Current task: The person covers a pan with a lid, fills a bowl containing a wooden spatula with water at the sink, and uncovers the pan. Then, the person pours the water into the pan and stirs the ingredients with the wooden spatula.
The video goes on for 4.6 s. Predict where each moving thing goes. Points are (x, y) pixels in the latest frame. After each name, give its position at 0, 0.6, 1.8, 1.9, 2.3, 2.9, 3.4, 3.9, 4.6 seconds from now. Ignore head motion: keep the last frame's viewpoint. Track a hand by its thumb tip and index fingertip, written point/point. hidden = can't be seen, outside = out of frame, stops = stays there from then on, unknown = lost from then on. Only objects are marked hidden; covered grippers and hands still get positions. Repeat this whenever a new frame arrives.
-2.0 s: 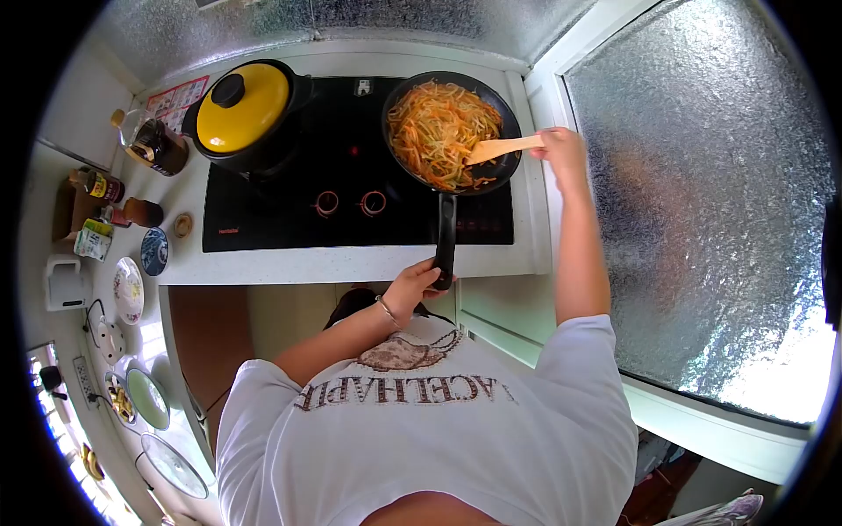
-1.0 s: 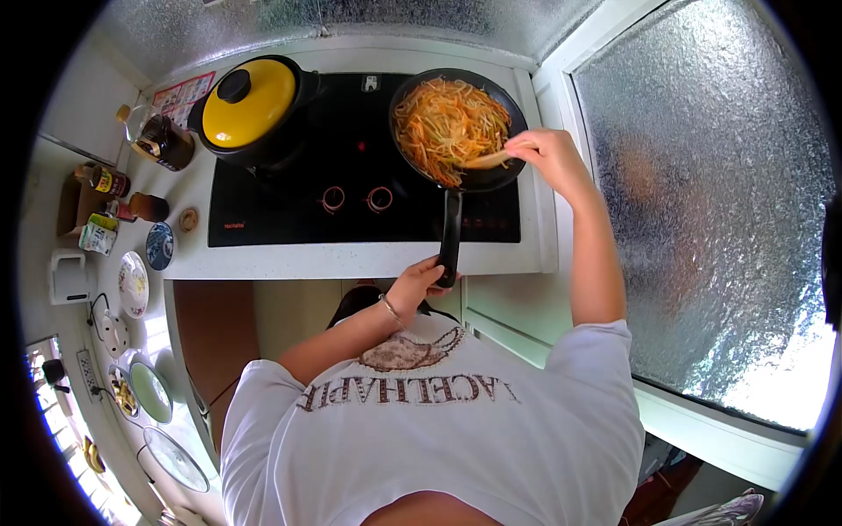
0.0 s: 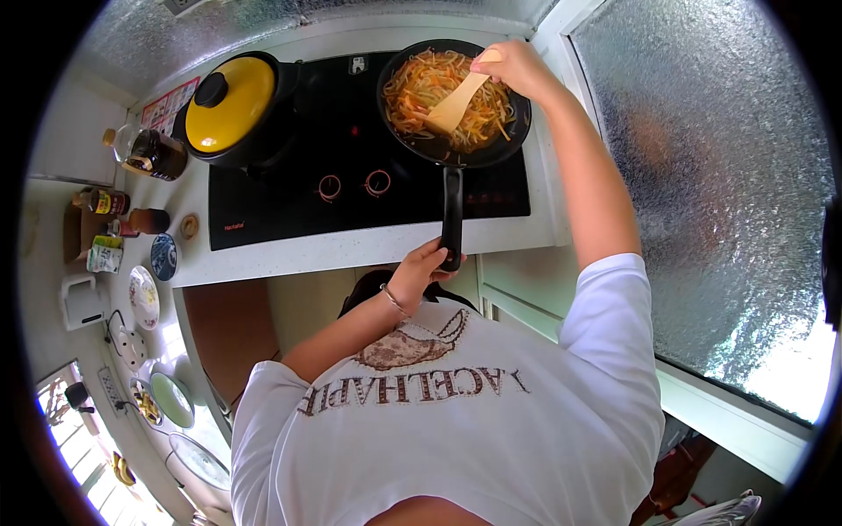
wooden spatula: (466, 89) (465, 89) (482, 125) (493, 121) (484, 140) (511, 111) (547, 104) (535, 109) (536, 111)
right hand: (473, 69)/(478, 69) (472, 69)/(475, 65) (509, 151)/(506, 135) (517, 152)/(516, 135) (505, 171)/(501, 155) (538, 132)/(535, 123) (579, 104)/(576, 101) (561, 98)/(560, 102) (573, 96)/(568, 103)

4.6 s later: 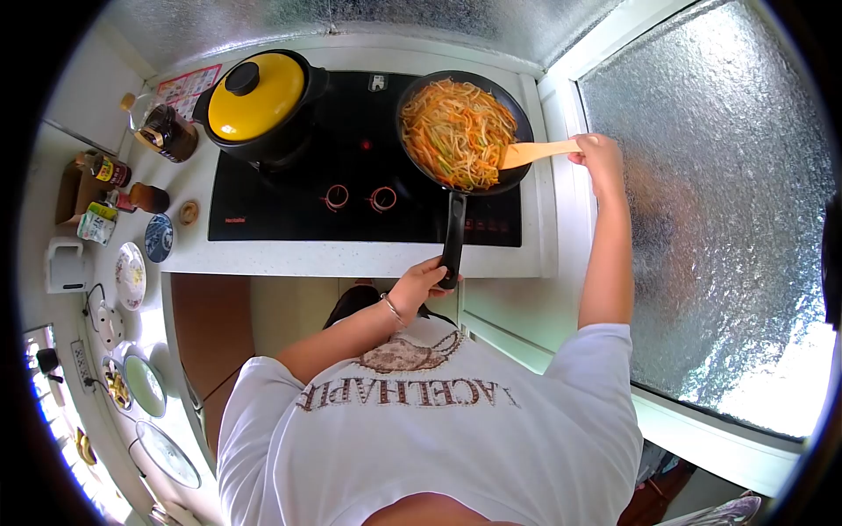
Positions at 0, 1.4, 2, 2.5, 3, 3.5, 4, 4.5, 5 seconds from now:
wooden spatula: (542, 150) (473, 118) (495, 92) (480, 98) (473, 101) (476, 89) (455, 111) (467, 128) (485, 139)
right hand: (577, 140)/(572, 145) (509, 113)/(503, 118) (511, 92)/(511, 89) (494, 119)/(490, 108) (487, 114)/(482, 105) (492, 107)/(491, 96) (476, 125)/(471, 114) (493, 151)/(487, 139) (502, 158)/(499, 148)

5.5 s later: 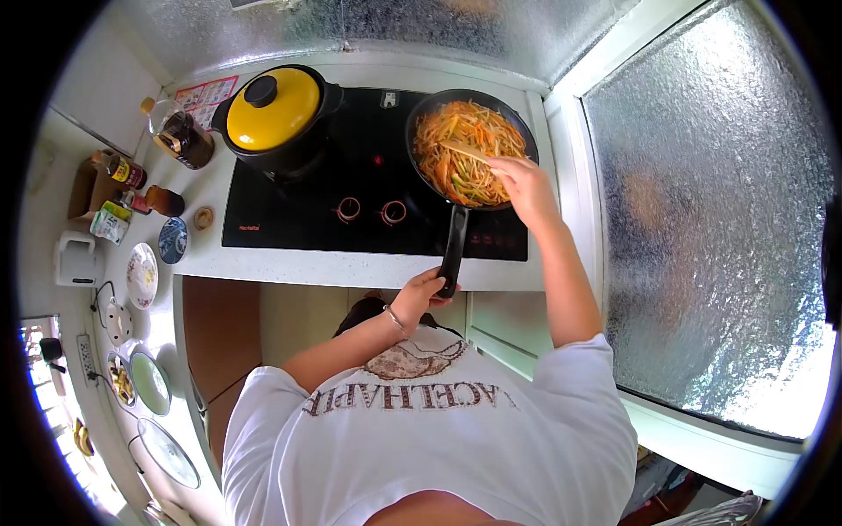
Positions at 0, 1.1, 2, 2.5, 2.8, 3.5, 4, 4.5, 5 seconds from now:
wooden spatula: (478, 155) (509, 158) (517, 146) (503, 157) (515, 132) (525, 173) (497, 182) (489, 171) (475, 138)
right hand: (496, 174)/(493, 163) (525, 176)/(524, 166) (520, 159)/(520, 147) (512, 179)/(511, 168) (527, 150)/(528, 142) (554, 191)/(553, 181) (517, 196)/(514, 187) (509, 193)/(508, 182) (489, 160)/(488, 149)

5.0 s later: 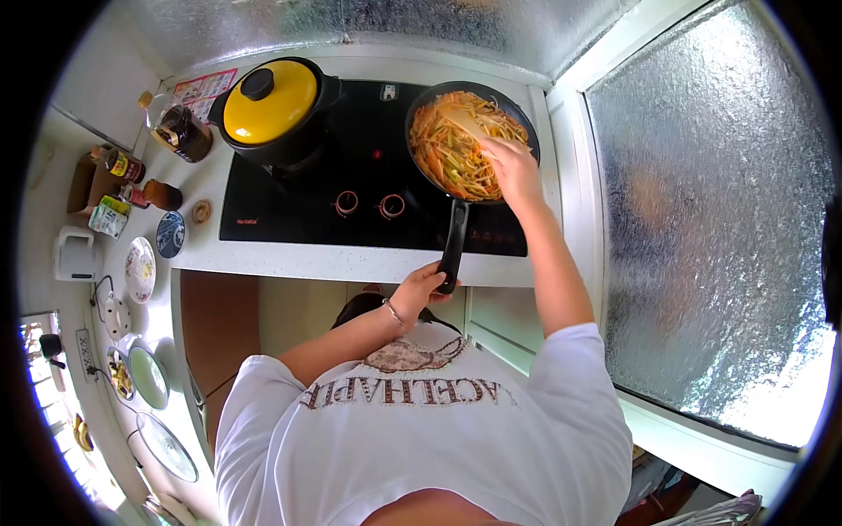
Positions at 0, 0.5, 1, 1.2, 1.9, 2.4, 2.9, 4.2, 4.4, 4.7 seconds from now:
wooden spatula: (475, 131) (459, 166) (503, 170) (506, 170) (512, 170) (494, 196) (508, 179) (512, 159) (501, 172) (495, 170)
right hand: (489, 155)/(488, 143) (480, 193)/(476, 181) (520, 196)/(519, 183) (520, 194)/(520, 183) (529, 195)/(529, 185) (514, 212)/(511, 199) (529, 200)/(526, 187) (514, 185)/(515, 172) (509, 198)/(512, 185) (506, 195)/(507, 183)

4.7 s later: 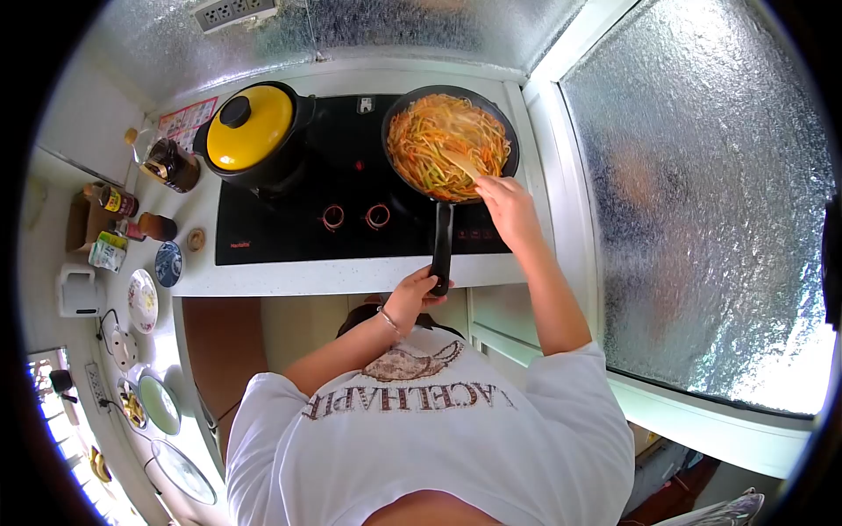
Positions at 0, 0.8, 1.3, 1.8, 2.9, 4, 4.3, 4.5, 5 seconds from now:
wooden spatula: (470, 170) (469, 154) (462, 166) (473, 167) (433, 165) (471, 169) (488, 159) (490, 157) (466, 169)
left hand: (436, 277)/(446, 269) (433, 278)/(445, 269) (434, 277)/(446, 270) (433, 277)/(446, 270) (434, 274)/(447, 273) (376, 229)/(380, 237) (376, 230)/(379, 240) (373, 225)/(376, 235) (372, 224)/(374, 231)
right hand: (483, 193)/(483, 181) (473, 179)/(474, 170) (474, 194)/(472, 182) (496, 191)/(496, 179) (446, 177)/(445, 170) (495, 174)/(494, 168) (506, 174)/(504, 165) (510, 172)/(508, 164) (482, 190)/(479, 179)

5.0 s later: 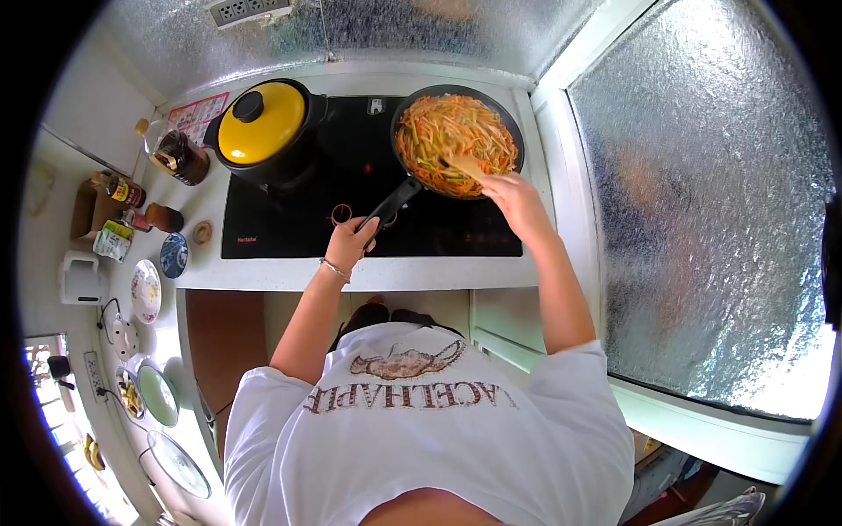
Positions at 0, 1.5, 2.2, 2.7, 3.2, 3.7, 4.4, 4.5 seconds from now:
wooden spatula: (474, 171) (491, 144) (493, 169) (497, 167) (506, 184) (489, 167) (467, 121) (458, 127)
right hand: (489, 192)/(486, 181) (498, 163)/(498, 154) (505, 200)/(506, 186) (512, 199)/(510, 186) (534, 192)/(531, 184) (513, 186)/(508, 174) (478, 143)/(476, 133) (468, 151)/(465, 141)

